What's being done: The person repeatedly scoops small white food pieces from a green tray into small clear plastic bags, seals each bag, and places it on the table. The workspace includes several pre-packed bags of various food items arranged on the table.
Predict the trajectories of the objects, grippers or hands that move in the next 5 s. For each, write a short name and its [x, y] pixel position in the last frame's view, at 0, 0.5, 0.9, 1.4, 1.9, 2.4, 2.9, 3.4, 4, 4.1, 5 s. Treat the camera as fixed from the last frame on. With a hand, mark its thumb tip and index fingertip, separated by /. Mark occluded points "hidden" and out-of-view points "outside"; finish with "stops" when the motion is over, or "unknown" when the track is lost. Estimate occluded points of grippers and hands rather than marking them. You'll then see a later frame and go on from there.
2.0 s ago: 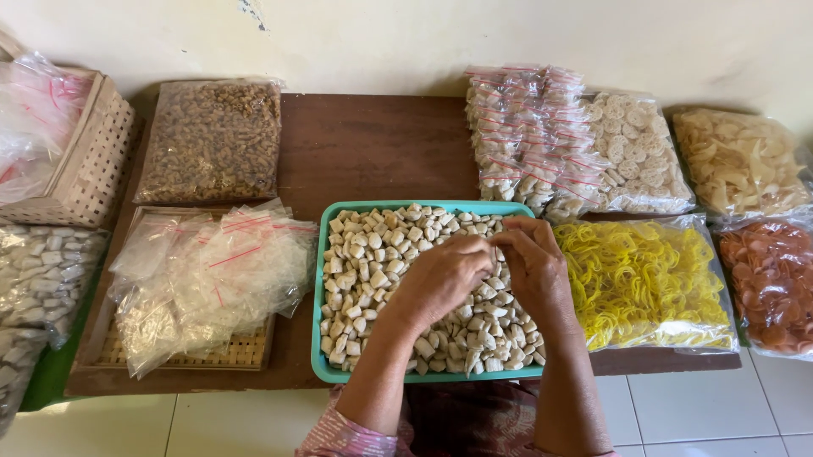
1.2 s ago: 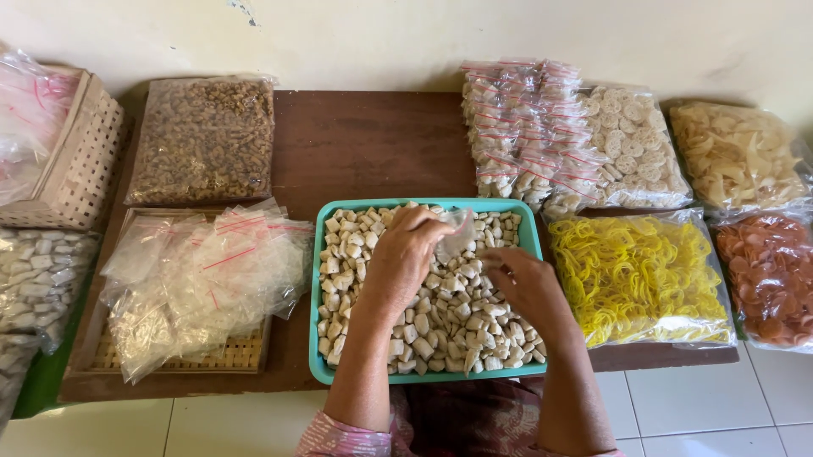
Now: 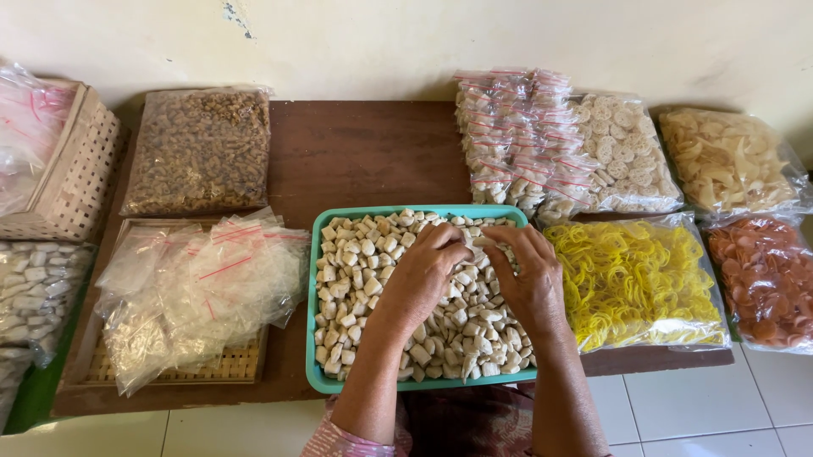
small clear zip bag with red seal: [474, 246] [459, 236] [457, 237] [457, 240] [468, 244] [469, 247] [464, 243] [468, 245] [455, 241] stops
left hand: [452, 267]/[469, 261] [442, 251]/[456, 247] [441, 250]/[452, 249] [444, 251]/[455, 250] [456, 264]/[471, 260] [459, 266]/[471, 263] [448, 254]/[459, 253] [451, 259]/[462, 257] [438, 252]/[451, 250] stops
right hand: [486, 246]/[483, 230] [492, 270]/[493, 234] [468, 289]/[468, 264] [492, 274]/[481, 268] [482, 246]/[478, 230] [481, 230]/[475, 204] [474, 281]/[476, 268] [499, 237]/[500, 233] [477, 269]/[478, 260] [461, 278]/[466, 264] [474, 271]/[472, 259]

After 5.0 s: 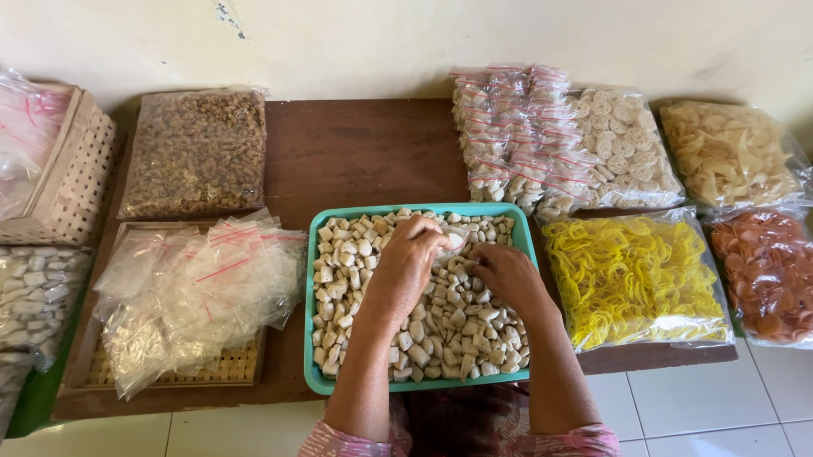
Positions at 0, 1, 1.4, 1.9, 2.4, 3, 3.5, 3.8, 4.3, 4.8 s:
small clear zip bag with red seal: [451, 241] [465, 246] [466, 248] [462, 251] [470, 253] [476, 259] [474, 257] [474, 263] stops
left hand: [437, 250]/[449, 249] [447, 256]/[457, 257] [454, 260]/[465, 259] [459, 245]/[457, 210] [479, 281]/[472, 264] [470, 283]/[472, 268] [483, 282]/[472, 267] [478, 278]/[474, 267] [479, 261]/[480, 262] [477, 289]/[482, 257]
right hand: [474, 269]/[472, 258] [487, 237]/[479, 231] [477, 246]/[476, 244] [482, 258]/[480, 244] [490, 261]/[486, 236] [499, 256]/[494, 243] [500, 258]/[490, 243] [497, 262]/[489, 250] [493, 262]/[481, 246] [497, 261]/[488, 247]

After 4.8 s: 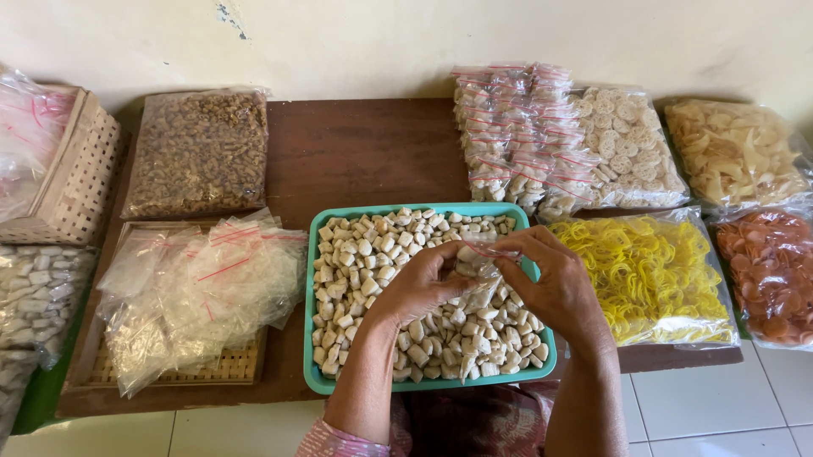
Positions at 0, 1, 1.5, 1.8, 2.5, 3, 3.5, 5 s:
small clear zip bag with red seal: [478, 268] [478, 266] [478, 260] [479, 256] [483, 258] [479, 262] [479, 266] [451, 248]
left hand: [477, 289]/[482, 257] [484, 293]/[479, 268] [475, 289]/[475, 268] [479, 286]/[478, 265] [484, 284]/[476, 271] [489, 286]/[487, 264] [486, 284]/[487, 258] [453, 257]/[449, 235]
right hand: [498, 261]/[488, 247] [501, 252]/[491, 247] [497, 251]/[491, 248] [499, 250]/[492, 247] [504, 248]/[496, 244] [499, 254]/[490, 250] [503, 264]/[472, 242] [473, 266]/[476, 257]

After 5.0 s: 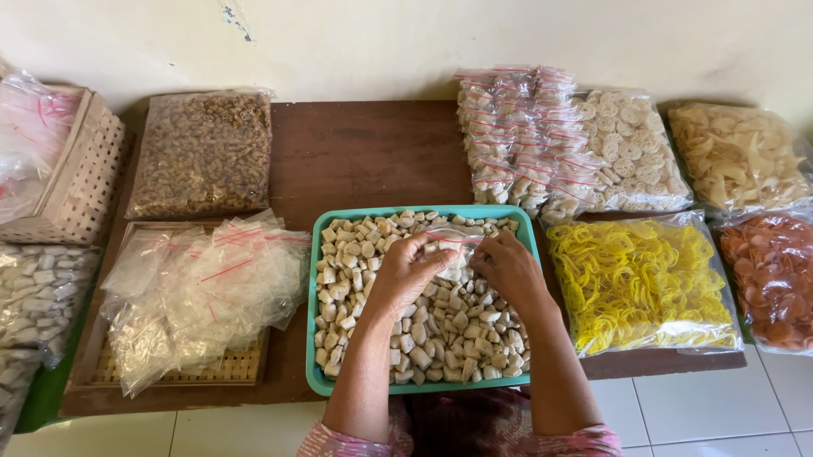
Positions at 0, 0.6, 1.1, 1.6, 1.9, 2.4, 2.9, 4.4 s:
small clear zip bag with red seal: [455, 250] [459, 266] [468, 275] [467, 277] [467, 274] [468, 273] [470, 271] [427, 225]
left hand: [457, 258]/[453, 237] [474, 276]/[472, 259] [473, 282]/[472, 271] [476, 280]/[474, 272] [472, 280]/[472, 273] [475, 267]/[483, 255] [477, 268]/[484, 257] [435, 230]/[429, 208]
right hand: [475, 268]/[479, 259] [482, 261]/[484, 246] [490, 261]/[485, 258] [483, 269]/[487, 265] [494, 268]/[478, 247] [503, 262]/[475, 244] [498, 261]/[487, 260] [472, 257]/[463, 244]

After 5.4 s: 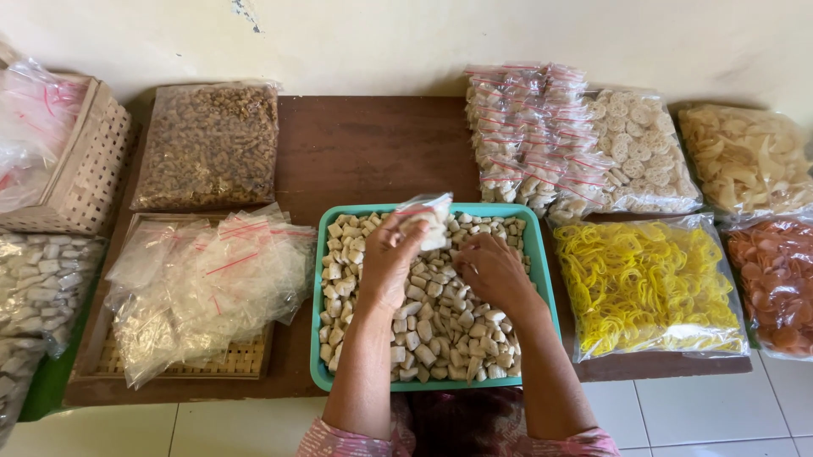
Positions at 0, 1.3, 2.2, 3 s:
right hand: [460, 266]/[457, 268] [448, 266]/[453, 266] [455, 273]/[458, 269] [450, 244]/[462, 242]

